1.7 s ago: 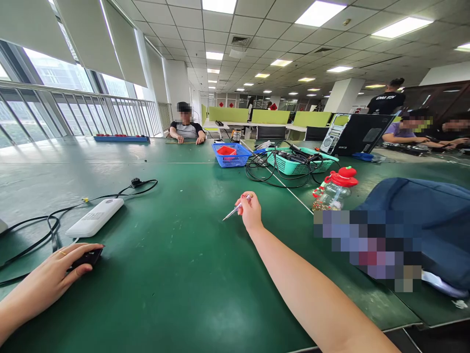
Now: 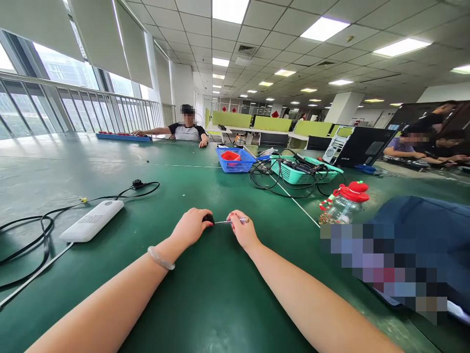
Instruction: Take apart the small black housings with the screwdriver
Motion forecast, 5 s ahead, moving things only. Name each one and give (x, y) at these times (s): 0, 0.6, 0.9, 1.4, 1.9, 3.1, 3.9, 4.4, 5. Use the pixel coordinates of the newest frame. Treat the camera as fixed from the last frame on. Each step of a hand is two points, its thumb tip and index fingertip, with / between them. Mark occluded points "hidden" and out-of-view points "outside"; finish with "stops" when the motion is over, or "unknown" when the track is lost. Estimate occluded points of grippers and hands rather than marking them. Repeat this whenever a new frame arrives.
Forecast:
silver screwdriver: (231, 222) (226, 230) (225, 236) (217, 249) (216, 250) (224, 229) (234, 218) (236, 219) (226, 234)
black and silver housing insert: hidden hidden hidden hidden hidden (216, 217) (223, 228) (223, 228) hidden
left hand: (211, 221)/(214, 216) (209, 227)/(212, 217) (209, 228)/(214, 217) (208, 228)/(213, 218) (208, 229)/(214, 218) (211, 232)/(216, 219) stops
right hand: (231, 212)/(229, 221) (221, 227)/(220, 235) (219, 231)/(218, 239) (208, 245)/(213, 249) (208, 245)/(214, 251) (218, 228)/(216, 230) (227, 214)/(223, 223) (228, 214)/(224, 224) (218, 232)/(217, 240)

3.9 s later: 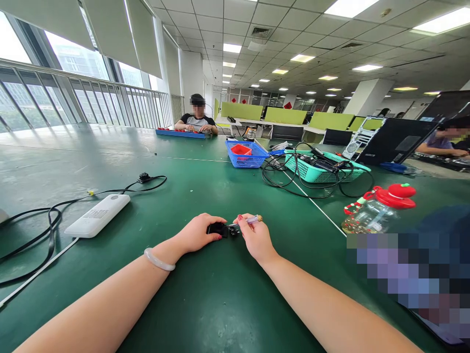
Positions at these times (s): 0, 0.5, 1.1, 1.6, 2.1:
silver screwdriver: (246, 221) (249, 222) (237, 239) (233, 239) (237, 228)
right hand: (238, 216)/(234, 225) (240, 217)/(235, 227) (229, 236)/(227, 246) (224, 235)/(220, 243) (230, 223)/(225, 232)

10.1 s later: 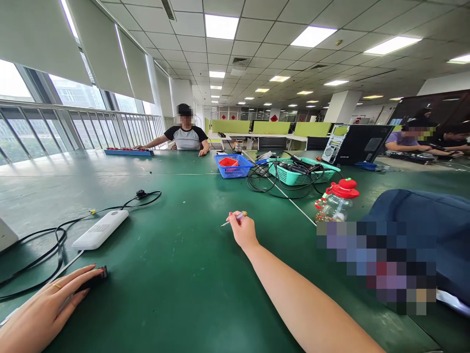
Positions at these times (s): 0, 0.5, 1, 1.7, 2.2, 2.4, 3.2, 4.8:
silver screwdriver: (234, 219) (231, 221) (234, 223) (221, 239) (216, 249) (230, 225) (232, 224) (234, 222)
small black housing: hidden (118, 284) (213, 230) (210, 235) stops
right hand: (231, 213)/(227, 224) (228, 215)/(225, 220) (227, 221)/(227, 229) (215, 237)/(214, 242) (209, 244)/(210, 249) (223, 221)/(222, 231) (225, 220)/(221, 227) (230, 213)/(229, 226)

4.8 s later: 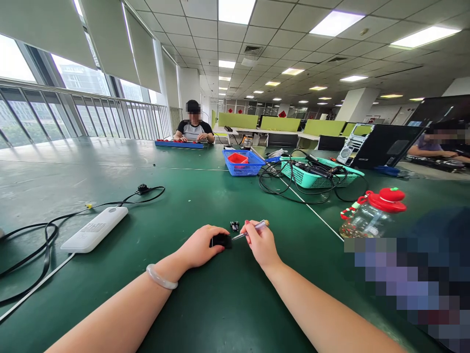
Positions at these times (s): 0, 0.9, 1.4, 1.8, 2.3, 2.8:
silver screwdriver: (250, 230) (239, 249) (240, 238) (243, 237) (256, 220) hidden
left hand: (223, 247)/(230, 236) (224, 246)/(230, 234) (224, 248)/(230, 233) (224, 247)/(230, 232) (211, 225)/(219, 217) (221, 230)/(222, 223)
right hand: (246, 220)/(243, 235) (230, 248)/(228, 255) (231, 233)/(236, 245) (234, 233)/(237, 244) (253, 214)/(254, 222) unknown

